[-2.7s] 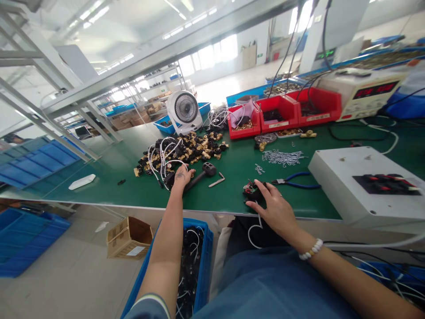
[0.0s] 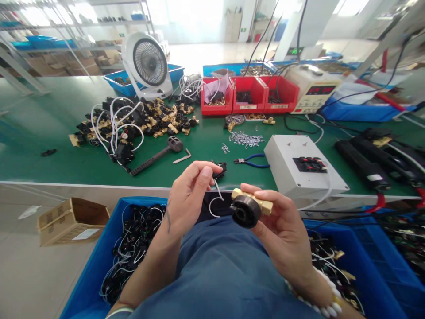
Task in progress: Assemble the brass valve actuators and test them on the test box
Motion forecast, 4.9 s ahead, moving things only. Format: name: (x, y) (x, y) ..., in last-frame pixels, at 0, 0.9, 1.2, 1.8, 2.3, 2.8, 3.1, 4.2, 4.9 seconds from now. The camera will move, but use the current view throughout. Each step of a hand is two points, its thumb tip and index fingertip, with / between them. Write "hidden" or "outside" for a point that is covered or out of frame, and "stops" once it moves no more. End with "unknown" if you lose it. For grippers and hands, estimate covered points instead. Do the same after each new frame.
brass valve with round black mount: (250, 207) (220, 197) (209, 192) (212, 193) (214, 198) (217, 210) (217, 217) (210, 216) (209, 218)
blue-handled cutting pliers: (250, 160) (245, 161) (276, 160) (284, 183) (307, 219) (271, 226) (268, 227) (255, 224) (253, 221)
left hand: (212, 170)/(223, 172) (222, 203)/(228, 177) (227, 203)/(218, 175) (216, 197)/(225, 177) (233, 216)/(227, 182) (249, 225)/(232, 195) (251, 232)/(233, 199) (250, 224)/(230, 210) (250, 228)/(227, 211)
right hand: (246, 217)/(254, 195) (249, 163)/(248, 166) (276, 153)/(272, 171) (310, 187)/(288, 216) (282, 216)/(252, 193) (251, 211)/(253, 243) (247, 213)/(246, 250) (238, 208)/(240, 245) (237, 211)/(242, 256)

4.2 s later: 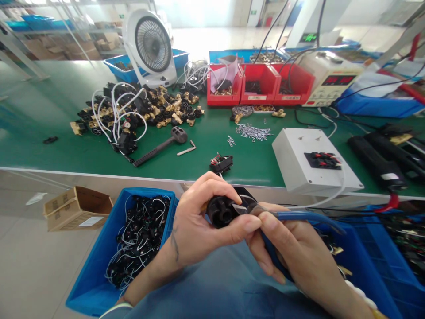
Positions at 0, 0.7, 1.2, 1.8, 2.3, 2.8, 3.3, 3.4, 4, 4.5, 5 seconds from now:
brass valve with round black mount: (220, 212) (220, 213) (223, 213) (223, 211) (225, 198) (231, 203) (205, 198) (208, 194) (252, 190) (253, 202) (239, 205)
black actuator with white cable: (221, 163) (221, 163) (221, 163) (221, 163) (221, 163) (221, 163) (221, 163) (221, 163) (225, 163) (213, 159) (225, 168)
blue-handled cutting pliers: (269, 222) (268, 218) (268, 217) (266, 215) (254, 169) stops
left hand: (265, 222)/(242, 206) (265, 227)/(240, 207) (262, 217)/(242, 205) (265, 216)/(240, 199) (257, 217)/(241, 181) (262, 229)/(251, 173) (243, 204)/(226, 185) (231, 187)/(222, 184) (230, 165)/(220, 158) (214, 152)/(215, 151) (222, 175)/(222, 136)
right hand: (252, 204)/(251, 242) (252, 207)/(253, 254) (254, 203)/(251, 244) (256, 198)/(257, 258) (245, 172)/(246, 178) (241, 183)/(241, 190) (212, 196)/(215, 201) (212, 199)/(212, 194) (254, 193)/(243, 186) (248, 222)/(243, 197) (248, 205)/(232, 189)

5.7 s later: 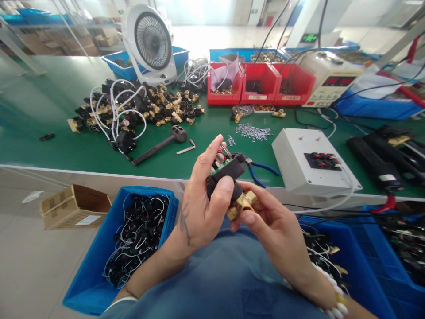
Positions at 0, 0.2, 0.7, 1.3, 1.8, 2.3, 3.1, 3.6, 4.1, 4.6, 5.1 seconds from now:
brass valve with round black mount: (240, 202) (236, 204) (245, 184) (261, 202) (226, 173) (225, 173) (226, 173) (227, 176) (248, 205) (249, 210) (248, 209)
black actuator with white cable: (228, 172) (226, 171) (235, 160) (251, 174) (215, 164) (215, 164) (217, 164) (216, 163) (234, 172) (233, 175) (235, 176)
small metal cotter pin: hidden hidden hidden hidden hidden hidden hidden (235, 152) (257, 180) (242, 189) (235, 188)
left hand: (224, 176)/(223, 136) (224, 175)/(230, 139) (253, 194)/(229, 132) (268, 212)/(247, 169) (229, 178)/(209, 158) (230, 179)/(211, 158) (229, 179)/(212, 157) (231, 182)/(212, 155) (250, 213)/(225, 158) (255, 216)/(234, 158) (251, 215)/(234, 161)
right hand: (236, 208)/(235, 185) (236, 210)/(233, 185) (250, 184)/(238, 171) (278, 157)/(253, 161) (234, 140)/(235, 141) (230, 147)/(231, 149) unknown

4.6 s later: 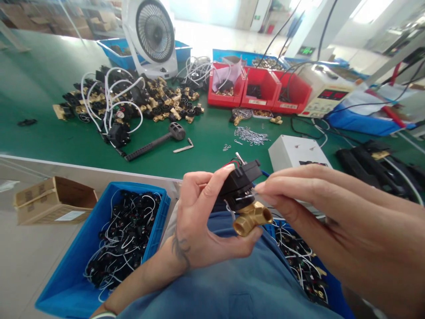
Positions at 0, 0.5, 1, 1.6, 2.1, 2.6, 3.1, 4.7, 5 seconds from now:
brass valve with round black mount: (251, 217) (248, 216) (236, 191) (230, 182) stops
black actuator with white cable: (237, 181) (239, 181) (229, 172) (223, 169) (222, 171) (224, 170) stops
blue-handled cutting pliers: (264, 174) (264, 174) (264, 174) (250, 179) (249, 175) (282, 156) hidden (248, 173) hidden
small metal cotter pin: (246, 197) (239, 195) (231, 179) hidden hidden hidden hidden hidden hidden
left hand: (254, 223)/(239, 163) (250, 221)/(238, 166) (238, 199)/(227, 162) (233, 188)/(223, 160) (233, 189)/(224, 160) (232, 189)/(225, 160) stops
right hand: (277, 195)/(255, 202) (270, 195)/(243, 198) (248, 167)/(246, 147) (256, 187)/(256, 180) (255, 171)/(253, 164) (261, 168)/(259, 163) unknown

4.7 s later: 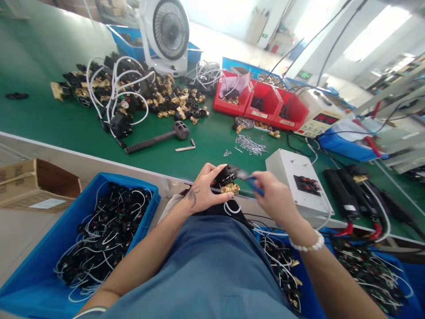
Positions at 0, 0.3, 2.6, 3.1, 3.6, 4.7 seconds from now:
blue-handled cutting pliers: (251, 181) hidden (254, 184) (300, 166) (296, 171) (253, 185)

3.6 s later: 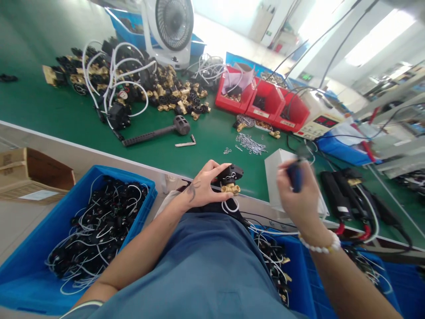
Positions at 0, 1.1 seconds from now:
blue-handled cutting pliers: (297, 172) (253, 183)
right hand: (276, 173)/(266, 167) (260, 183)/(256, 181)

